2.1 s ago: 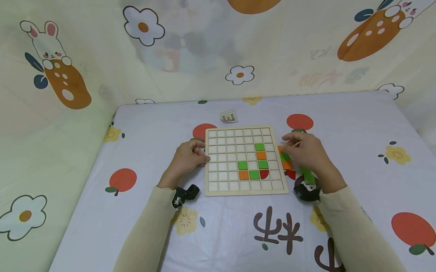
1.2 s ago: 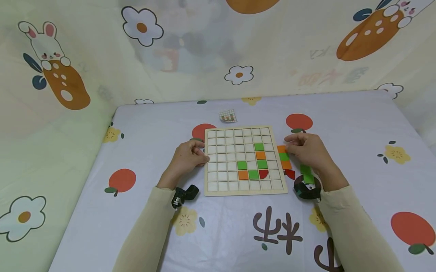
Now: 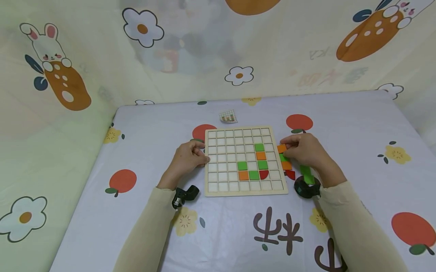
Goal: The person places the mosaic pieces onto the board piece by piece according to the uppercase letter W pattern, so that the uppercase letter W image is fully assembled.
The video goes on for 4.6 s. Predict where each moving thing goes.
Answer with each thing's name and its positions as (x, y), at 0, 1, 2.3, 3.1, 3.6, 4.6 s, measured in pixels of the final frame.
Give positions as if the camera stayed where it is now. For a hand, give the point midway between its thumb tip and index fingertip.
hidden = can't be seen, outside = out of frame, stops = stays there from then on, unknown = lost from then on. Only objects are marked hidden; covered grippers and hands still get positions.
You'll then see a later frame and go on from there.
orange square tile: (282, 148) (277, 147) (259, 148) (248, 149) (244, 152) (241, 155)
right hand: (287, 148) (282, 149) (263, 150) (254, 151) (249, 154) (247, 155)

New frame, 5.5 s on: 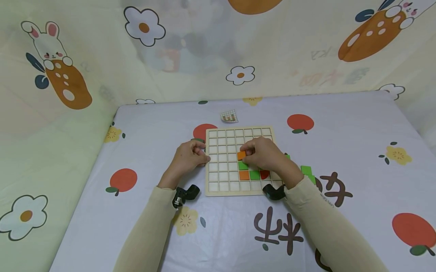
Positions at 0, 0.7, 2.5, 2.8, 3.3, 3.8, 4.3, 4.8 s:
right hand: (248, 155) (249, 155) (291, 149) (291, 152) (292, 152) (289, 157) stops

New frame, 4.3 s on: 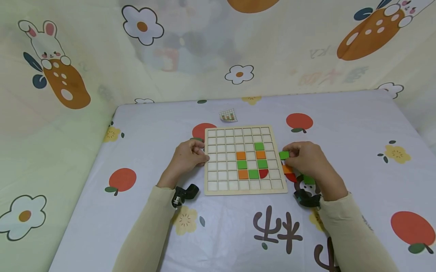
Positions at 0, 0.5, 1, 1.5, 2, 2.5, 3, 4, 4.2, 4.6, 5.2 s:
green square tile: (284, 155) (285, 155) (282, 153) (274, 154) (267, 155) (262, 158) (255, 160) (242, 165) (240, 166) (236, 169) (233, 173)
right hand: (288, 156) (289, 156) (285, 154) (279, 155) (272, 157) (266, 159) (260, 160) (249, 166) (245, 168) (242, 171) (240, 173)

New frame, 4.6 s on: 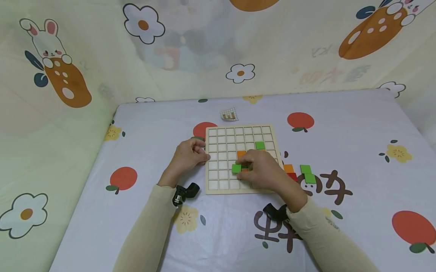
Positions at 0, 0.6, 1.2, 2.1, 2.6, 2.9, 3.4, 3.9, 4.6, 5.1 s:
right hand: (243, 170) (241, 172) (240, 173) (241, 173) (241, 172) (241, 169) (248, 163) (277, 161) (298, 174) (298, 178)

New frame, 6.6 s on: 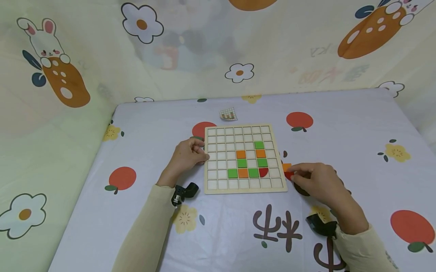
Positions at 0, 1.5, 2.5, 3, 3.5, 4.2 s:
red quarter-circle tile: (289, 175) (277, 173) (247, 169) (232, 169) (225, 169) (222, 172)
right hand: (294, 173) (281, 174) (253, 171) (240, 171) (232, 170) (229, 173)

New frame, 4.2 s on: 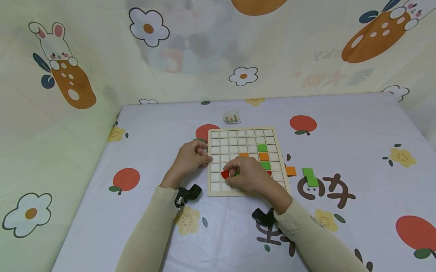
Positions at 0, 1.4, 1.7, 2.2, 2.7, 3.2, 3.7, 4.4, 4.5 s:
right hand: (232, 176) (233, 176) (234, 176) (234, 173) (245, 169) (272, 167) (298, 167) (311, 175) (311, 176)

